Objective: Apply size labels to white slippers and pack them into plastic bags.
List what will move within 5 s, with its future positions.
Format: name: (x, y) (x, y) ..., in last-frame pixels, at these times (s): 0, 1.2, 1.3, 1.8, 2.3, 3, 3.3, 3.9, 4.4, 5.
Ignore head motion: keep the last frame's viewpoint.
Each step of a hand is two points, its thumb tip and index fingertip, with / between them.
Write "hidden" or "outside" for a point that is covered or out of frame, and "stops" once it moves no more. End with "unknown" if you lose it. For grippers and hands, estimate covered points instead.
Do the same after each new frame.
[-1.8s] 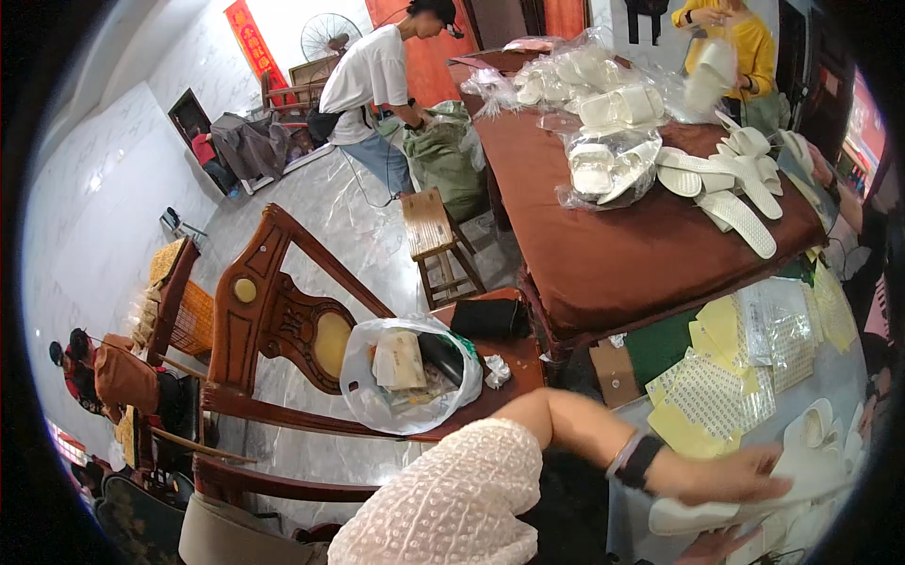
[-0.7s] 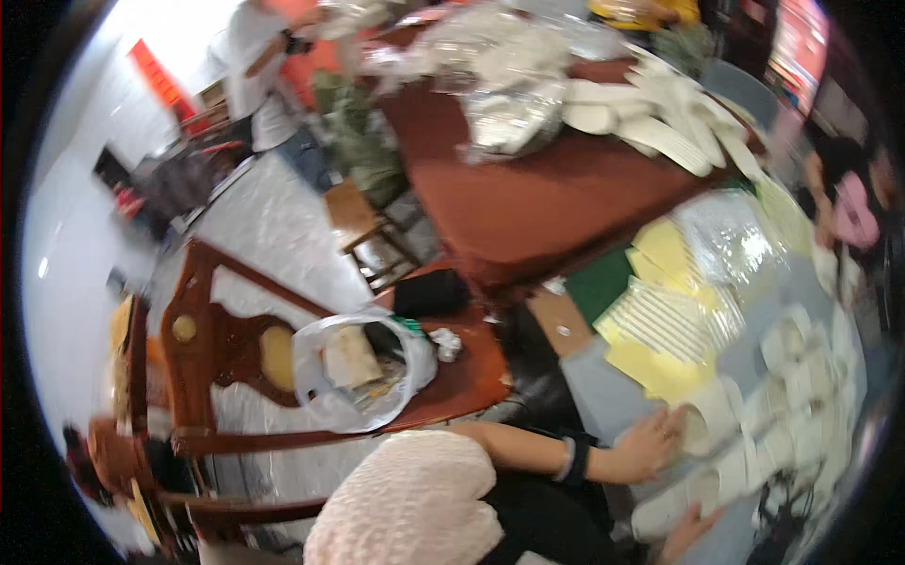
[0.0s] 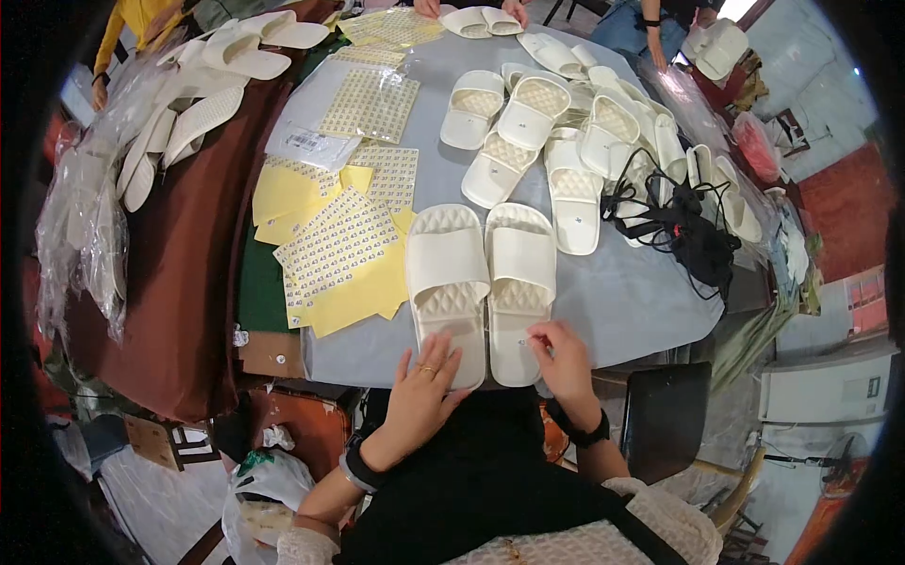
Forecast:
small round size label: hidden hidden hidden (318, 315) (316, 310) (481, 333) (453, 342) stops
black wrist strap device: (363, 465) (341, 453) (343, 456) (349, 460) (347, 453) (335, 455) (338, 459) (336, 477) (301, 446) (316, 472)
black wrist strap device: (583, 425) (448, 364) (438, 364) (438, 368) (433, 357) (569, 428) (538, 424) (597, 457) (575, 471) (482, 419)
left hand: (466, 396)/(458, 351) (373, 353)/(345, 321) (371, 358)/(340, 326) (380, 358)/(350, 327) (378, 352)/(348, 321) (363, 349)/(331, 318) (365, 353)/(333, 323) (359, 361)/(359, 354) (400, 451)/(403, 437) (400, 434)/(393, 425)
right hand: (538, 340)/(539, 324) (340, 313)/(336, 308) (333, 315)/(331, 312) (335, 319)/(332, 312) (333, 307)/(333, 301) (484, 338)/(488, 336) (458, 343)/(466, 341) (546, 365)/(535, 361) (482, 442)/(480, 432) (414, 438)/(425, 424)

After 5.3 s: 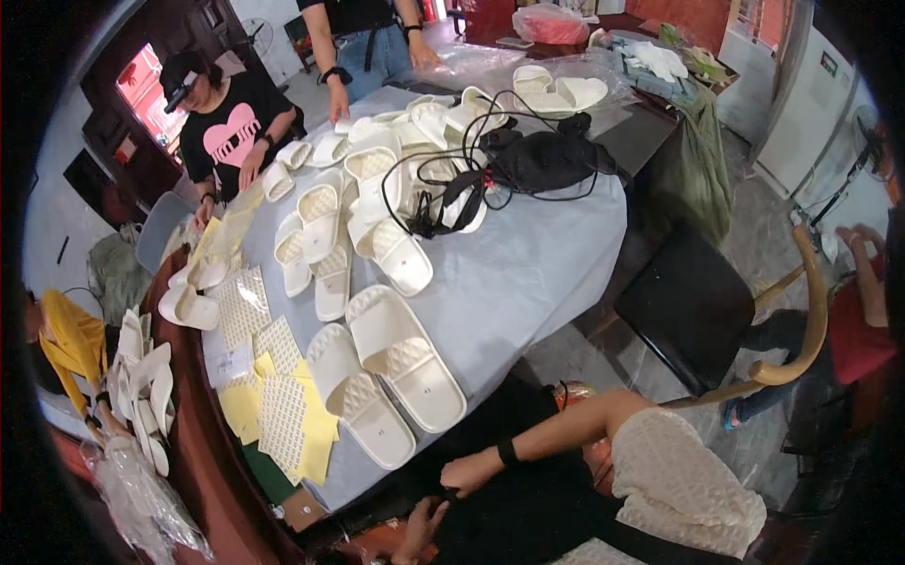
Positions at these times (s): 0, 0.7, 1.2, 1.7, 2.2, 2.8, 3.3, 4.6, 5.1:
black wrist strap device: hidden hidden hidden hidden outside (425, 526) (472, 512) (380, 479) (434, 470)
black wrist strap device: (508, 453) (646, 459) (629, 511) (654, 499) (620, 496) (514, 474) (546, 446) (491, 484) (529, 472)
left hand: (447, 505)/(439, 500) (414, 509)/(404, 499) (427, 542)/(425, 542) (438, 519)/(444, 522) (383, 519)/(391, 515) (530, 440)/(523, 426) (536, 446)/(530, 434) (344, 378)/(356, 367) (458, 492)/(433, 461)
right hand: (461, 496)/(456, 487) (581, 460)/(580, 441) (578, 509)/(573, 491) (623, 507)/(618, 489) (636, 447)/(639, 443) (454, 522)/(424, 521) (441, 441)/(446, 438) (405, 475)/(380, 459) (432, 455)/(427, 447)

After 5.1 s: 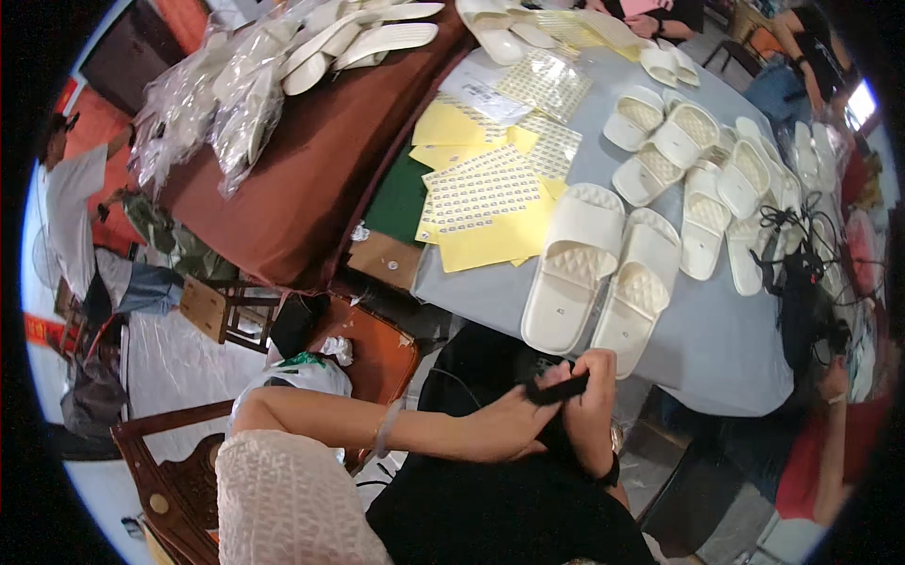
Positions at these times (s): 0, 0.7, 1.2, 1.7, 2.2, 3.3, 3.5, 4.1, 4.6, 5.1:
black wrist strap device: (556, 387) (390, 362) hidden hidden hidden hidden hidden hidden hidden hidden
black wrist strap device: (608, 473) hidden hidden hidden (645, 468) (533, 416) (577, 441) (618, 458) (598, 453) (576, 508)
left hand: (544, 421)/(568, 384) (399, 384)/(389, 361) (419, 542)/(422, 552) outside (346, 472)/(343, 463) (593, 426)/(590, 423) (636, 417)/(644, 415) (588, 461)/(612, 441) (580, 461)/(602, 436) (562, 473)/(588, 478)
right hand: (566, 376)/(580, 370) (575, 399)/(578, 364) (591, 411)/(584, 402) (589, 401)/(583, 395) (585, 400)/(582, 387) (552, 346)/(559, 342) (571, 369)/(577, 365) (642, 373)/(631, 369) (610, 413)/(608, 405) (592, 464)/(621, 454)

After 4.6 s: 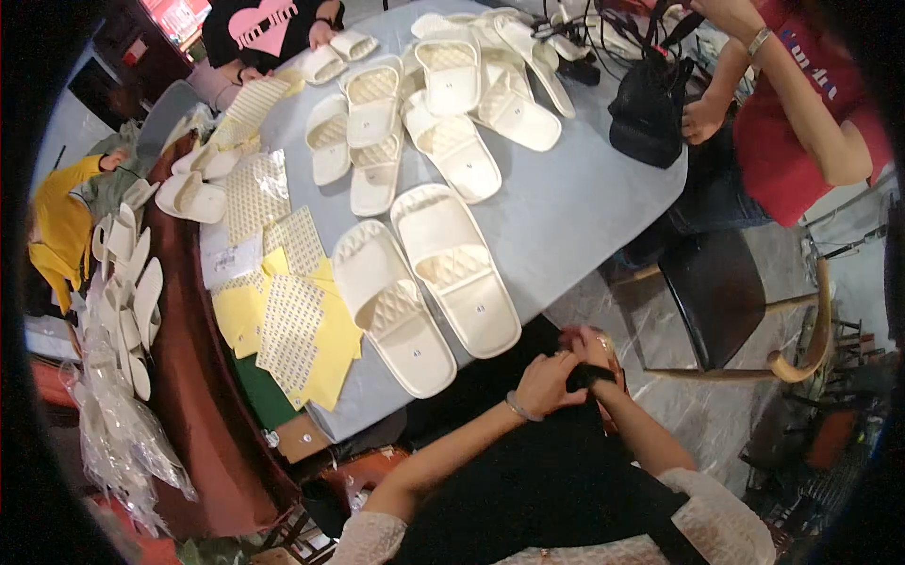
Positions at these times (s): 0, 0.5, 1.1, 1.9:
black wrist strap device: (591, 377) (621, 430) (692, 374) hidden
left hand: (585, 396)/(579, 364) (580, 421)/(602, 405) (695, 391)/(693, 355) (587, 407)/(591, 383)
right hand: (570, 335)/(564, 331) (595, 390)/(606, 361) (684, 416)/(697, 396) (555, 517)/(564, 529)

